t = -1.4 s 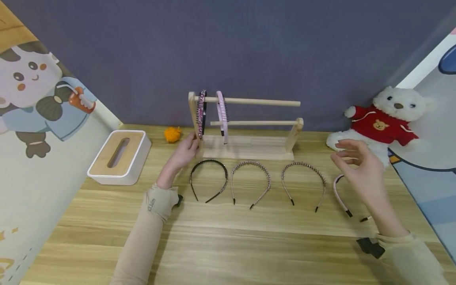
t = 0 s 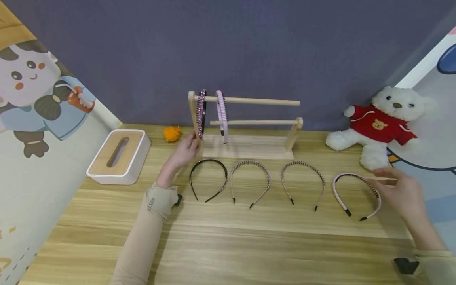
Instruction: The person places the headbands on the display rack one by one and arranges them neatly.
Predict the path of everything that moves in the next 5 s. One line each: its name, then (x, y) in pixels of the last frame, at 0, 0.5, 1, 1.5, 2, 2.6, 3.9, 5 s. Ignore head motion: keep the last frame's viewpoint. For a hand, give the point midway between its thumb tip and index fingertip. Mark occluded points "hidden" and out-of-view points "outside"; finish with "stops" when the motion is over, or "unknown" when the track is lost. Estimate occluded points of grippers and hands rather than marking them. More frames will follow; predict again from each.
padded light pink headband: (357, 194) (357, 194) (357, 193) (355, 192) (357, 191) (359, 188) (354, 166) (342, 146)
right hand: (377, 179) (381, 182) (381, 189) (380, 192) (382, 193) (385, 189) (382, 167) (369, 154)

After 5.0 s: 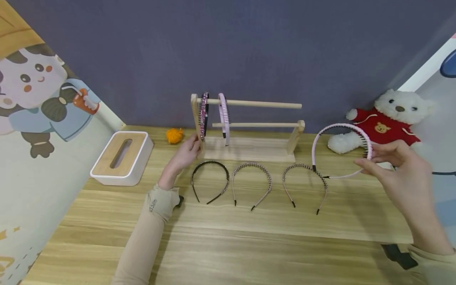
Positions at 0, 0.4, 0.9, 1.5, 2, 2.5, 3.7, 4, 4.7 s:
padded light pink headband: (342, 149) (335, 139) (328, 130) (319, 120) (310, 112) (297, 108) (254, 102) (248, 103) (242, 112)
right hand: (371, 157) (362, 147) (353, 138) (341, 128) (329, 120) (313, 116) (264, 113) (255, 114) (246, 121)

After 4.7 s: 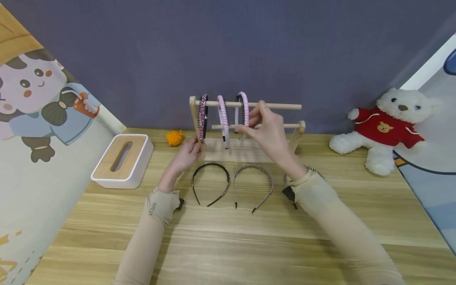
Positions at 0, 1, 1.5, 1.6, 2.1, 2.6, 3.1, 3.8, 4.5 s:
thin pink beaded headband: (303, 178) (303, 178) (303, 178) (303, 178) (303, 178) (303, 178) (303, 178) (309, 190) (310, 193)
right hand: (246, 123) (252, 121) (291, 126) (296, 130) (311, 146) (320, 164) (327, 179) (329, 181) (331, 184)

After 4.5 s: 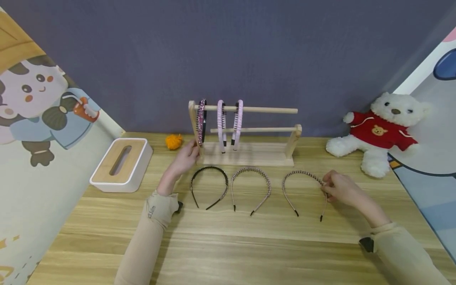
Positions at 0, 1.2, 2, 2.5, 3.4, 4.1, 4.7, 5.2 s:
thin pink beaded headband: (305, 192) (309, 187) (309, 177) (313, 169) (316, 147) (313, 127) (296, 117) (280, 113)
right hand: (328, 186) (333, 183) (333, 172) (336, 167) (334, 158) (330, 139) (311, 130) (295, 126)

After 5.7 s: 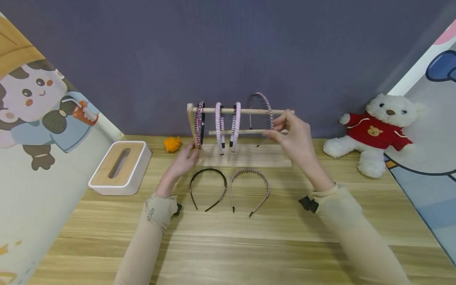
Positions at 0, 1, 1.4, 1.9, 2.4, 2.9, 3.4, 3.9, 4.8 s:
thin pink beaded headband: (261, 118) (253, 125) (254, 128) stops
thin pink beaded headband: (249, 189) (249, 189) (249, 189) (249, 189) (249, 189) (249, 189) (250, 190) (252, 190) (264, 184)
right hand: (273, 130) (262, 137) (262, 141) (266, 145) (269, 158) (268, 177) (266, 183) (266, 182) (282, 173)

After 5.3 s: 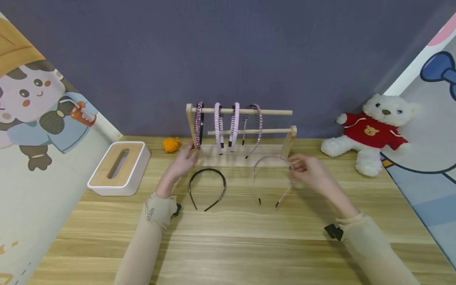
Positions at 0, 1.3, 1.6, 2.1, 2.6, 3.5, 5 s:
thin pink beaded headband: (273, 178) (296, 162) (302, 160) (310, 153) (317, 139) (314, 119) (290, 112)
right hand: (291, 168) (316, 158) (321, 158) (327, 154) (334, 143) (328, 128) (297, 118)

